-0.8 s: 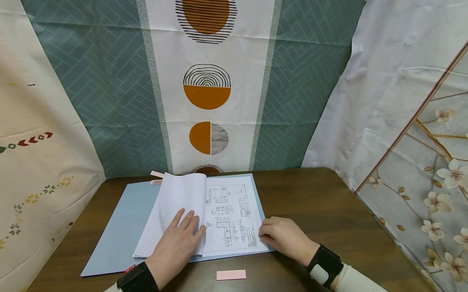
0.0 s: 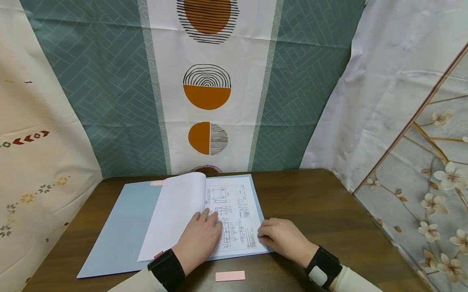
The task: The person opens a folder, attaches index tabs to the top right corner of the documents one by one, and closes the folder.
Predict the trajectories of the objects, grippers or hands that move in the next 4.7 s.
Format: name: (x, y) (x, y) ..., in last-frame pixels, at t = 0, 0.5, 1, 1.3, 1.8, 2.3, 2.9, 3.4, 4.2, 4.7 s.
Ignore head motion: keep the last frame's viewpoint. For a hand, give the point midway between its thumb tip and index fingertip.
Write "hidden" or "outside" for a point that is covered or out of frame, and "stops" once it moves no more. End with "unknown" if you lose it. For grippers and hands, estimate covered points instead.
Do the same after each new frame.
left hand: (214, 231) (213, 233) (211, 232) (213, 232) (219, 247) (225, 272) (223, 282) (225, 280) stops

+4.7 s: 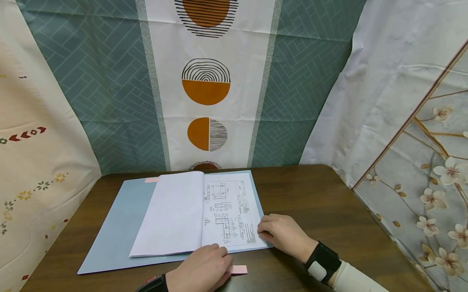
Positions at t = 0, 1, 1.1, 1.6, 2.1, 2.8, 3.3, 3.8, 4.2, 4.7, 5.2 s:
pad of pink index tabs: (236, 269) (238, 235) (237, 231) stops
left hand: (228, 275) (232, 237) (232, 234) (232, 230) (232, 231) (235, 232) stops
right hand: (257, 236) (257, 237) (256, 237) (255, 237) (246, 233) stops

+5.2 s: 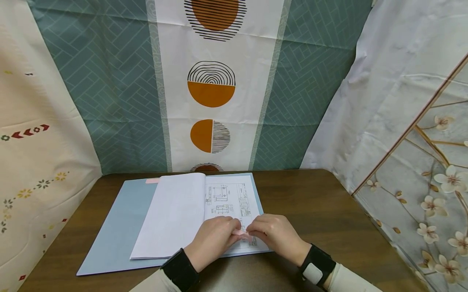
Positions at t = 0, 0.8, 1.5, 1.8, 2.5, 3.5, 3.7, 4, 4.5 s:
pad of pink index tabs: (238, 233) (238, 232) (239, 234) (239, 235) (237, 233) (239, 241) (240, 256) (241, 273) (242, 280)
single pink index tab: hidden (244, 228) (242, 226) (242, 225) (242, 220) (254, 212) stops
left hand: (239, 237) (237, 238) (238, 239) (238, 239) (233, 236) (231, 245) (234, 260) (235, 279) (235, 285)
right hand: (247, 235) (248, 230) (247, 227) (247, 226) (249, 221) (261, 215) stops

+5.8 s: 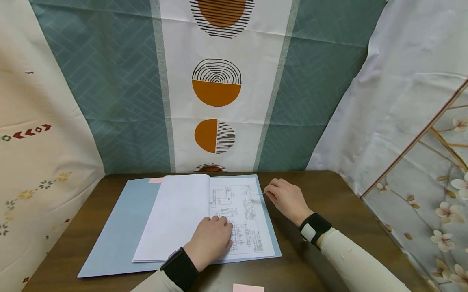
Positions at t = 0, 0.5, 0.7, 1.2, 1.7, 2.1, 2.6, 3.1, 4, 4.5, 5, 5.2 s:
single pink index tab: (258, 194) (257, 183) (256, 180) (253, 178) (255, 179) stops
left hand: (227, 237) (228, 236) (229, 236) (229, 235) (229, 235) (230, 235) (230, 235) (229, 235) (247, 203) (255, 196) (251, 190) (250, 189)
right hand: (265, 194) (262, 183) (261, 180) (258, 177) (259, 179) (260, 180) stops

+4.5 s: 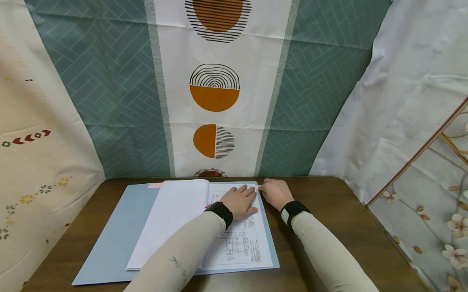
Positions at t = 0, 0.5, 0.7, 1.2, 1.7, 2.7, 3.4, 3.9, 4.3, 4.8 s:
left hand: (255, 202) (251, 196) (250, 195) (258, 204) (253, 197) (246, 207) (244, 254) (244, 266) (243, 268) (243, 272)
right hand: (258, 190) (258, 189) (258, 189) (259, 190) (259, 190) (261, 192) (263, 220) (266, 242) (267, 253) (268, 258)

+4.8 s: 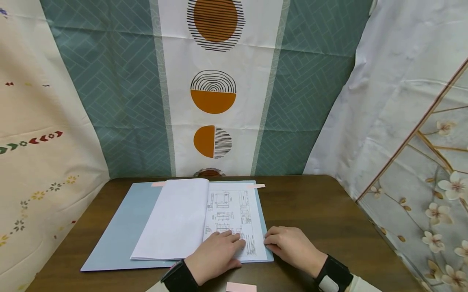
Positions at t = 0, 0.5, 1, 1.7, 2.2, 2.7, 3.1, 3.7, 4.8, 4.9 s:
left hand: (241, 260) (241, 259) (242, 259) (242, 260) (242, 260) (245, 260) (237, 257) (187, 238) (108, 240) (106, 239)
right hand: (264, 247) (265, 248) (267, 251) (267, 252) (268, 254) (270, 257) stops

